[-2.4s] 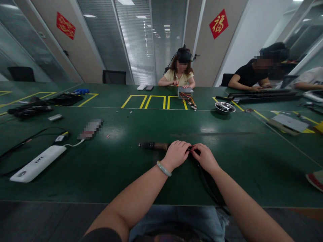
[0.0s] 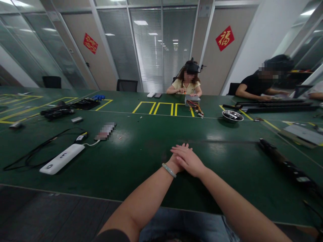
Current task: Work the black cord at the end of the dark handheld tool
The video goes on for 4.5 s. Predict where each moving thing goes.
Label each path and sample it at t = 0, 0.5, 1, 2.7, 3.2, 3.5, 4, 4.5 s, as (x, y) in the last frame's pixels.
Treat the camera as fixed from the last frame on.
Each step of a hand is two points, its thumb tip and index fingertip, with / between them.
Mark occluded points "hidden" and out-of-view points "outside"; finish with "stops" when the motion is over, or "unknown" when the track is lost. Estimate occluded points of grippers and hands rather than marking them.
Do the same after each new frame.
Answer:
dark electric screwdriver with black cord: (284, 163) (284, 163) (284, 163) (282, 160) (273, 157) (267, 156) (217, 148) (174, 153)
right hand: (178, 158)/(173, 152) (175, 160)/(170, 157) (176, 160)/(171, 156) (287, 169)/(309, 170) unknown

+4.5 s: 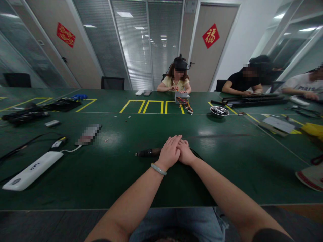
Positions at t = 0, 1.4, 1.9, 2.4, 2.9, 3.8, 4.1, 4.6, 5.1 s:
dark electric screwdriver with black cord: (163, 152) (158, 149) (157, 147) stops
left hand: (178, 149)/(183, 137) (177, 152)/(179, 147) stops
right hand: (174, 153)/(168, 145) (182, 152)/(184, 155) (181, 152)/(183, 154) (184, 153)/(184, 153) (185, 148)/(184, 148) (183, 150)/(181, 150) stops

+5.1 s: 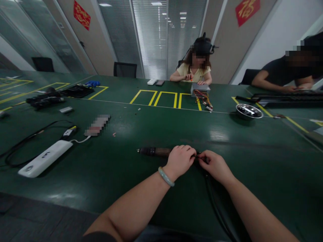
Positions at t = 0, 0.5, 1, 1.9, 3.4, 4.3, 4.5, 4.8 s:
left hand: (195, 158)/(195, 156) (195, 158)/(196, 155) (196, 158)/(196, 157) (196, 158)/(196, 156) (195, 158)/(197, 156) (199, 162)/(203, 161) (200, 164)/(204, 163) (198, 162)/(202, 159)

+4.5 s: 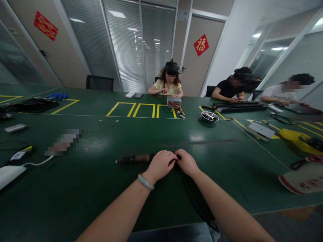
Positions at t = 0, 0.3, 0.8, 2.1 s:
dark electric screwdriver with black cord: (147, 158) (147, 160) (198, 147) (251, 156)
left hand: (175, 162)/(178, 160) (172, 160)/(176, 157) (179, 172)/(183, 172) (180, 183)/(186, 170)
right hand: (177, 158)/(175, 157) (175, 157)/(175, 158) (220, 154)/(220, 155) (160, 203)/(159, 177)

